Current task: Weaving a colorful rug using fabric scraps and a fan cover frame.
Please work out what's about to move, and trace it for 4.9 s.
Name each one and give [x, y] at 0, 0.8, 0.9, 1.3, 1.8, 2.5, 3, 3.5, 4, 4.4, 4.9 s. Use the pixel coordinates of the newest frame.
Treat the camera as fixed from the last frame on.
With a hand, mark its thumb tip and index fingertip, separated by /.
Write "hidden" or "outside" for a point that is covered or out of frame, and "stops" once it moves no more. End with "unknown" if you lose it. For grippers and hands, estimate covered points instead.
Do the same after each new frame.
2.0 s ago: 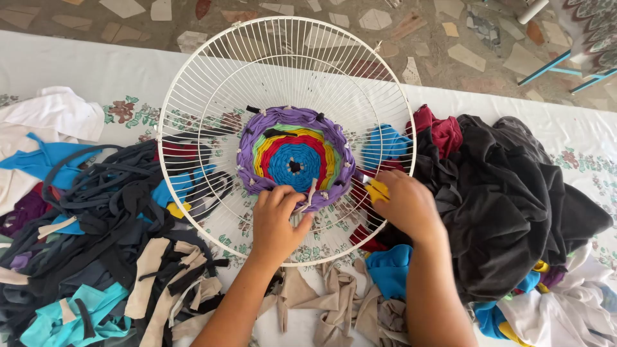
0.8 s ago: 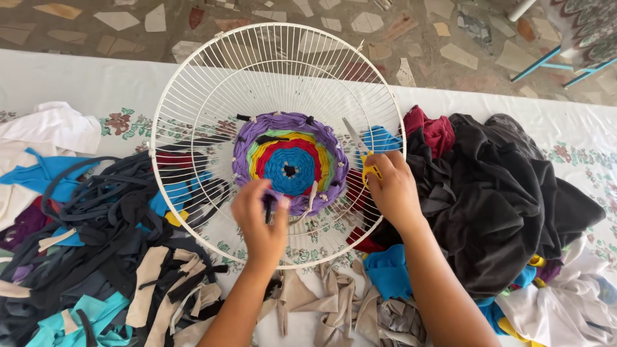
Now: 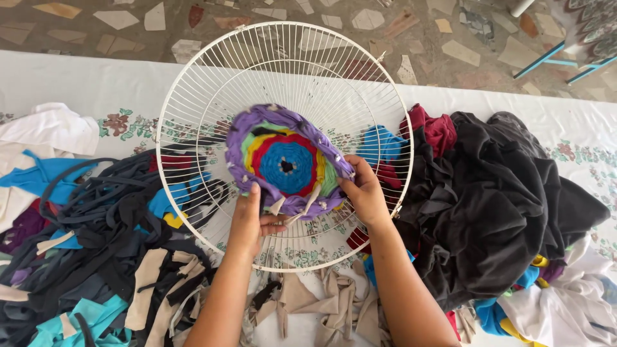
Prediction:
multicolored round woven rug: [288, 162] [308, 165] [308, 169] [299, 191] [306, 172] [301, 163] [299, 172] [307, 181] [298, 175] [290, 178] [283, 175]
left hand: [255, 185]/[264, 182] [264, 216]/[265, 190] [262, 216]/[266, 186] [260, 191]/[258, 181] [265, 191]/[258, 175] [248, 193]/[261, 175] [261, 208]/[241, 176] [264, 199]/[255, 178] [239, 200]/[241, 169] [304, 216]/[291, 178] [294, 218]/[301, 199]
right hand: [339, 181]/[340, 162] [354, 165]/[345, 155] [351, 168]/[341, 158] [354, 178]/[349, 160] [369, 159]/[347, 152] [357, 181]/[339, 165] [346, 183]/[338, 165] [344, 174]/[347, 163] [352, 176]/[337, 164] [354, 164]/[344, 153] [358, 167]/[348, 153]

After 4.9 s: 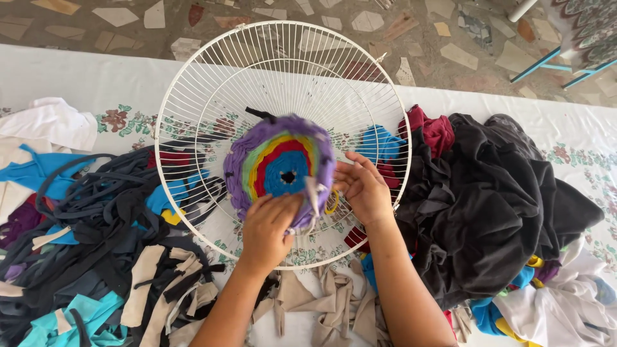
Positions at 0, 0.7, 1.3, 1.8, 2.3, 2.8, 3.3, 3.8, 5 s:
multicolored round woven rug: [281, 174] [289, 180] [292, 181] [291, 180] [293, 178] [293, 180] [295, 179] [294, 179] [289, 175]
left hand: [292, 218]/[299, 198] [292, 235]/[311, 219] [305, 226]/[305, 220] [297, 211]/[292, 210] [270, 196]/[276, 187] [311, 234]/[312, 214] [280, 210]/[287, 195] [308, 236]/[303, 207] [302, 218]/[297, 213]
right hand: [356, 166]/[347, 153] [348, 169]/[346, 152] [341, 180]/[337, 157] [340, 178]/[335, 160] [311, 223]/[299, 214] [331, 219]/[320, 210] [327, 204]/[325, 201] [326, 203]/[323, 199] [316, 201]/[315, 195]

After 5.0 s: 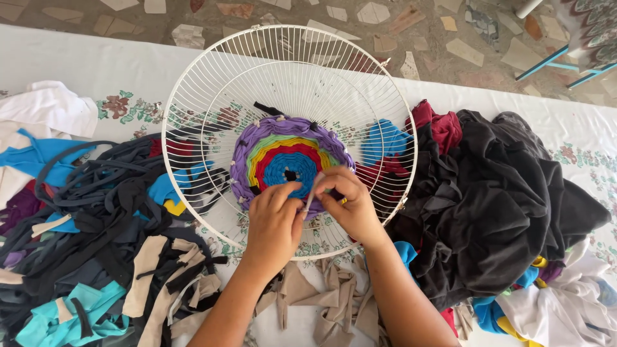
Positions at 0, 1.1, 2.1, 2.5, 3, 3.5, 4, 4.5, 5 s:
yellow-handled scissors: [342, 200] [342, 200] [342, 200] [342, 200] [342, 200] [342, 200] [342, 200] [336, 193] [355, 183]
left hand: [304, 213]/[299, 207] [303, 216]/[301, 207] [292, 215]/[291, 207] [291, 215]/[289, 203] [291, 212]/[289, 204] [297, 219]/[293, 205] [293, 222]/[289, 208] [290, 210]/[284, 199] [291, 206]/[282, 201]
right hand: [319, 196]/[318, 190] [312, 211]/[314, 208] [309, 216]/[307, 209] [307, 211]/[301, 202] [302, 215]/[301, 207] [303, 212]/[301, 207] [302, 214]/[298, 206] [332, 206]/[334, 173] [351, 191]/[359, 160]

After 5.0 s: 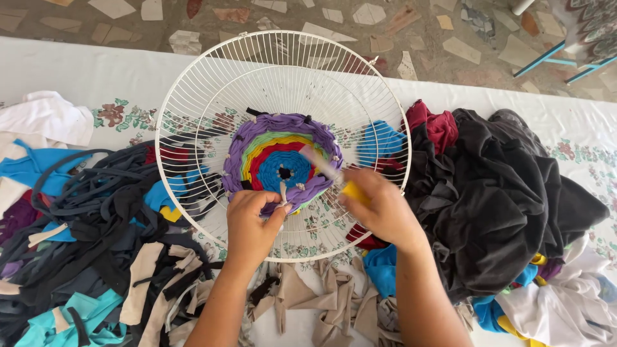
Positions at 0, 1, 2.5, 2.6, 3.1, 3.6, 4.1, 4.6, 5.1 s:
yellow-handled scissors: [345, 184] [325, 224] [335, 255] [335, 256] [335, 254] [332, 252] [339, 222] [338, 253] [338, 255]
left hand: [288, 208]/[279, 203] [294, 205]/[285, 202] [302, 207]/[296, 198] [303, 209]/[296, 200] [302, 211]/[296, 203] [303, 213]/[297, 206] [316, 222]/[315, 216] [307, 212]/[299, 206] [306, 212]/[298, 206]
right hand: [347, 191]/[355, 160] [328, 242]/[314, 212] [330, 245]/[316, 215] [328, 247]/[313, 217] [331, 243]/[314, 218] [326, 242]/[313, 217] [342, 208]/[324, 192] [339, 244]/[322, 220] [337, 242]/[319, 220]

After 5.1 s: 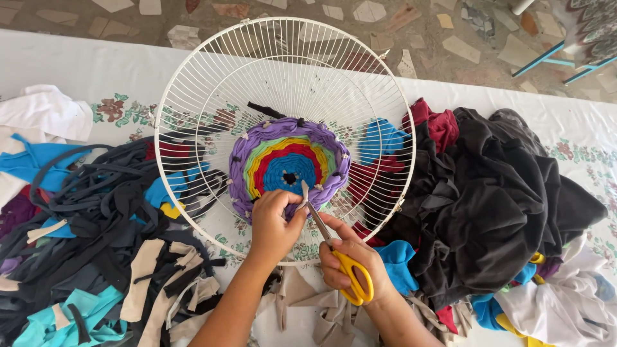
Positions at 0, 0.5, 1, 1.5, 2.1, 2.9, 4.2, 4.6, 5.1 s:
yellow-handled scissors: [337, 253] [341, 251] [331, 258] [334, 260] [354, 229] [341, 237] [368, 230] [359, 236] [355, 238]
right hand: [337, 240]/[319, 218] [340, 238]/[322, 217] [320, 245]/[316, 215] [321, 246]/[315, 214] [356, 220]/[331, 205] [335, 246]/[331, 216] [314, 211]/[313, 203] [318, 207]/[316, 202] [312, 210]/[313, 205]

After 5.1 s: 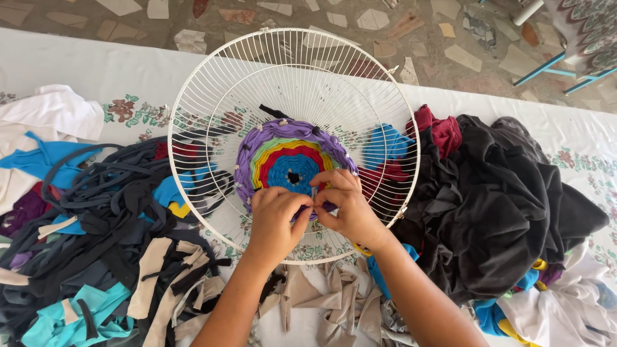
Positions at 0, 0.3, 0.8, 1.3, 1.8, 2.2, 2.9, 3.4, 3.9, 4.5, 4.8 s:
yellow-handled scissors: [360, 240] [360, 238] [358, 232] [360, 230] [359, 230] [354, 237] [354, 233] [354, 234] [353, 238] [356, 222] [352, 210]
left hand: [311, 211]/[309, 203] [311, 209]/[306, 205] [307, 212]/[304, 206] [308, 216]/[307, 210] [312, 213]/[310, 209] [311, 217]/[307, 214] [310, 209]/[309, 205] [302, 201]/[299, 200] [286, 194]/[288, 212] [314, 218]/[309, 205] [311, 220]/[314, 206]
right hand: [318, 211]/[319, 206] [317, 211]/[318, 206] [319, 212]/[317, 208] [322, 218]/[315, 213] [319, 214]/[320, 214] [318, 218]/[321, 215] [320, 214]/[321, 211] [323, 214]/[324, 210] [318, 221]/[314, 216] [352, 194]/[350, 190] [345, 229]/[350, 179]

